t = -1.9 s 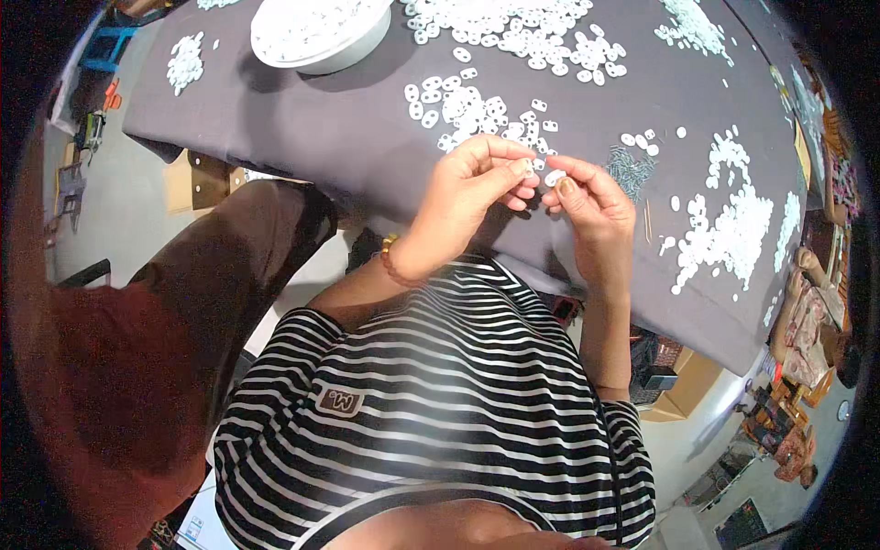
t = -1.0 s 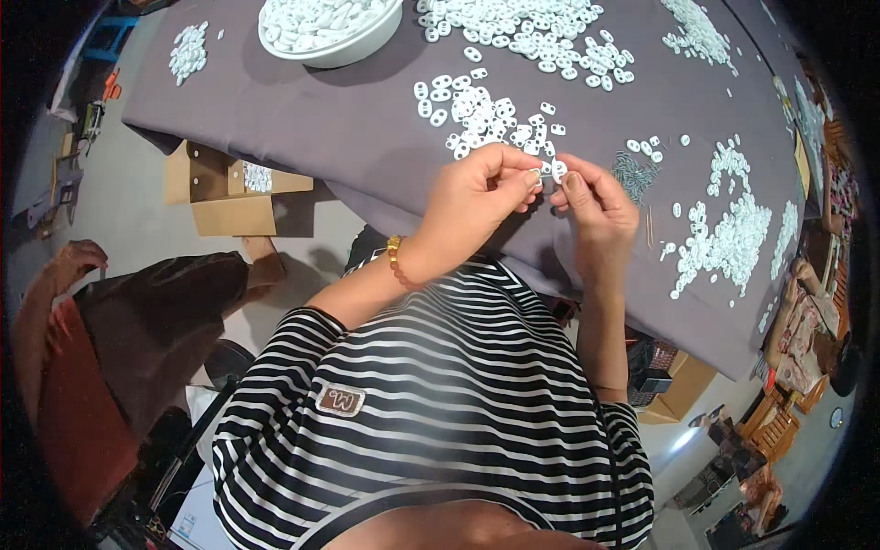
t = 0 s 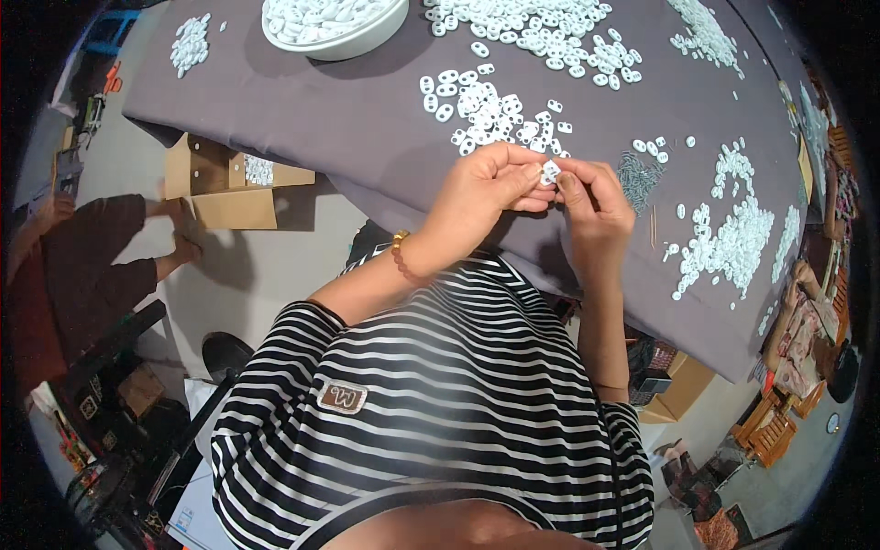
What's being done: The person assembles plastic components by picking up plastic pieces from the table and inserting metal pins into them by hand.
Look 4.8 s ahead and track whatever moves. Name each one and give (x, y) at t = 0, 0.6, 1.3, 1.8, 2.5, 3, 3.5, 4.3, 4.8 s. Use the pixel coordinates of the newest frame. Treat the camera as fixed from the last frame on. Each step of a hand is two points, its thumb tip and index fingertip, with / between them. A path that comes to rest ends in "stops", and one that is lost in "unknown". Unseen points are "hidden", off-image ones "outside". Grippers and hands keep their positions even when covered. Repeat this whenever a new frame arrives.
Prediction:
left hand: (537, 167)/(545, 166) (534, 167)/(549, 157) (534, 169)/(550, 148) (536, 174)/(551, 159) (535, 175)/(548, 160) (532, 170)/(540, 155) (527, 167)/(540, 149) (529, 171)/(543, 160) (530, 175)/(543, 163)
right hand: (561, 175)/(558, 162) (540, 189)/(554, 159) (545, 182)/(559, 158) (558, 176)/(555, 176) (567, 173)/(559, 174) (559, 176)/(557, 176) (548, 177)/(554, 159) (540, 185)/(546, 161) (537, 188)/(547, 161)

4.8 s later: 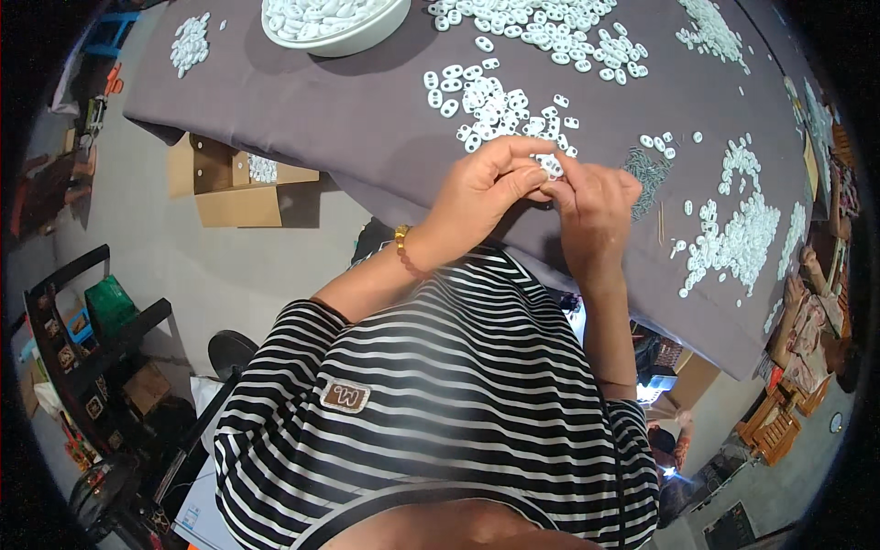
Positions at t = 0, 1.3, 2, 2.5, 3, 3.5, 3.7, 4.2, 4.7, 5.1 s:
white oval plastic shell: (550, 165) (546, 166) (512, 117) hidden hidden hidden hidden hidden hidden hidden
left hand: (537, 171)/(550, 158) (529, 165)/(539, 153) (496, 131)/(503, 115) (330, 5)/outside (468, 105)/(480, 88) (486, 124)/(483, 117) (484, 129)/(484, 121) (503, 141)/(507, 137) (513, 150)/(517, 141) (515, 148)/(518, 135)
right hand: (544, 184)/(554, 156) (533, 184)/(550, 152) (557, 171)/(566, 137) (561, 177)/(559, 155) (562, 188)/(558, 165) (558, 193)/(557, 171) (557, 178)/(555, 159) (561, 161)/(562, 144) (570, 167)/(569, 150) (589, 175)/(590, 157)

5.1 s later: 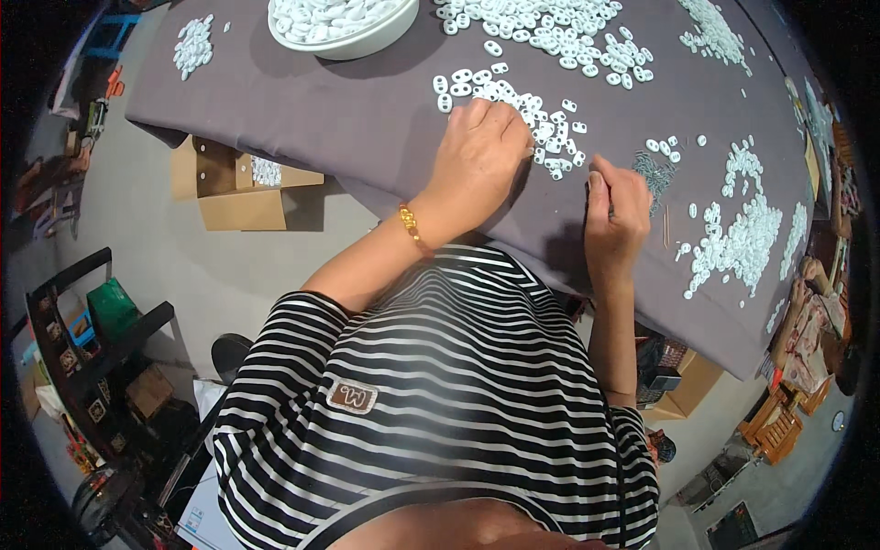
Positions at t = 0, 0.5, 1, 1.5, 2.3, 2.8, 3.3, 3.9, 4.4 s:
white oval plastic shell: hidden hidden (518, 143) (527, 161) (486, 164) (490, 165) (497, 174) stops
small white rectangular plastic insert: hidden hidden hidden hidden hidden (541, 154) (531, 162) (512, 176) (509, 183)
left hand: (523, 152)/(526, 139) (492, 177)/(495, 163) (502, 179)/(501, 165) (517, 169)/(517, 159) (478, 160)/(489, 153) (486, 174)/(488, 158) (486, 167)/(494, 154) (499, 180)/(494, 173) (500, 188)/(506, 174)
right hand: (596, 178)/(597, 161) (535, 177)/(534, 154) (529, 156)/(528, 140) (537, 169)/(536, 171) (530, 158)/(518, 135) (548, 165)/(543, 152) (544, 168)/(542, 157) (577, 175)/(577, 156) (624, 223)/(634, 211)

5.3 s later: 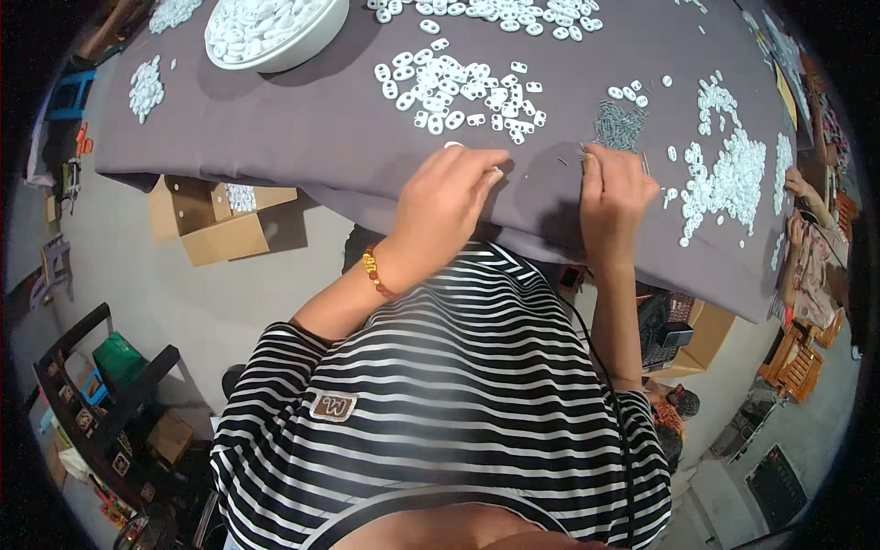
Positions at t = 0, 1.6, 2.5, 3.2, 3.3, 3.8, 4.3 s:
left hand: (494, 179)/(502, 161) (499, 171)/(502, 158) (498, 170)/(504, 157) (498, 171)/(504, 158) (499, 170)/(505, 157) (507, 163)/(513, 149) (508, 167)/(517, 151)
right hand: (582, 163)/(584, 152) (604, 164)/(592, 137) (583, 137)/(582, 123) (575, 156)/(584, 153) (573, 157)/(580, 152) (593, 140)/(597, 132) (593, 132)/(596, 128)

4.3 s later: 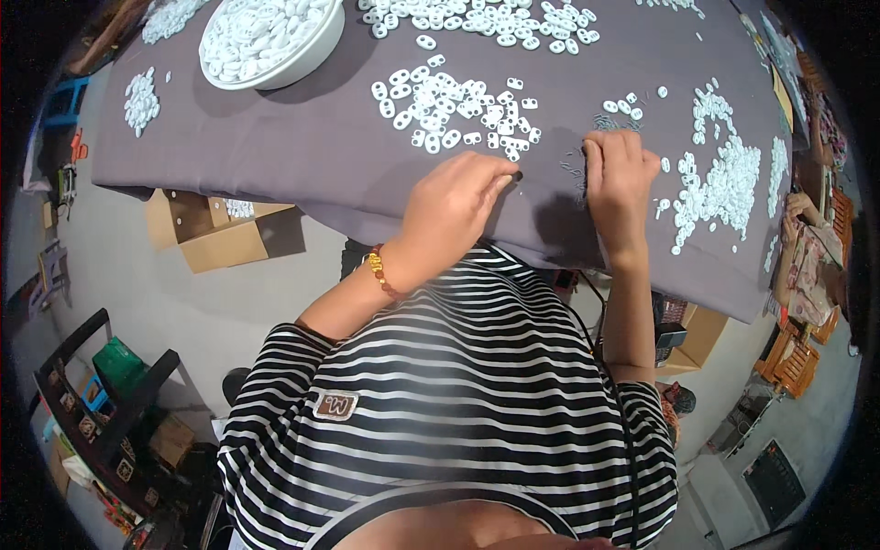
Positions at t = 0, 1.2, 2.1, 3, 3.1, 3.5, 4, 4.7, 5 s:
small white rectangular plastic insert: hidden hidden hidden (537, 175) (530, 170) (504, 149) (508, 154) (504, 158) (502, 160)
small metal pin: hidden (564, 169) (569, 172) (561, 174) (556, 171) (541, 165) (520, 156) (515, 160) (514, 162)
left hand: (503, 182)/(512, 167) (548, 173)/(549, 172) (551, 176)/(546, 171) (527, 166)/(538, 158) (520, 168)/(531, 157) (491, 145)/(508, 150) (496, 153)/(510, 147) (494, 160)/(505, 151) (495, 163)/(503, 153)
right hand: (587, 144)/(590, 140) (573, 182)/(575, 168) (578, 179)/(574, 166) (566, 168)/(563, 162) (559, 163)/(558, 161) (541, 156)/(545, 158) (528, 155)/(527, 149) (519, 158)/(518, 155) (519, 160)/(516, 158)

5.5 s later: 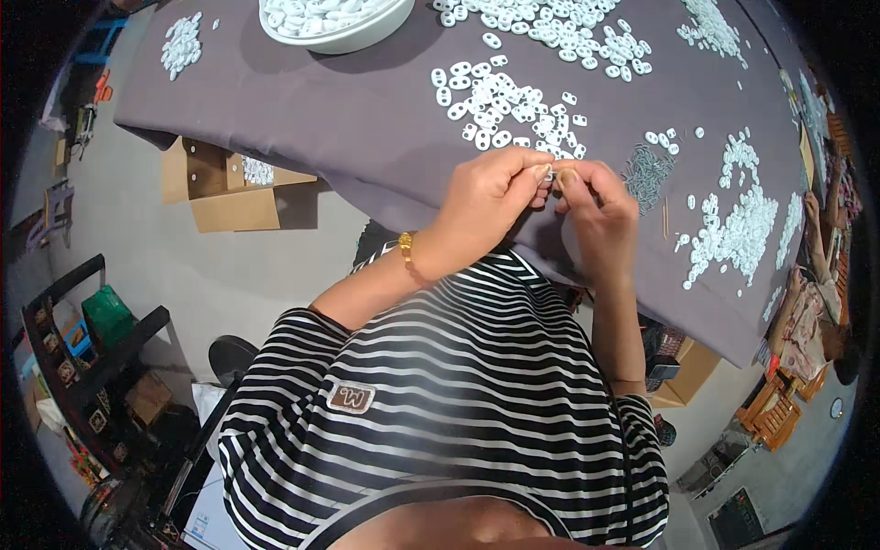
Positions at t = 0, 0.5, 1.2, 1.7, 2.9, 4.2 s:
small white rectangular plastic insert: (547, 173) (549, 177) (546, 177) (546, 175) (523, 144) (540, 155)
white oval plastic shell: hidden hidden hidden hidden (549, 106) (567, 159)
left hand: (540, 173)/(549, 164) (540, 177)/(551, 163) (539, 176)/(547, 167) (537, 175)/(547, 166) (507, 147)/(516, 140) (529, 148)/(539, 149)
right hand: (560, 176)/(556, 175) (555, 179)/(554, 181) (555, 180)/(556, 182) (566, 175)/(560, 178) (552, 107)/(557, 98) (571, 165)/(562, 148)

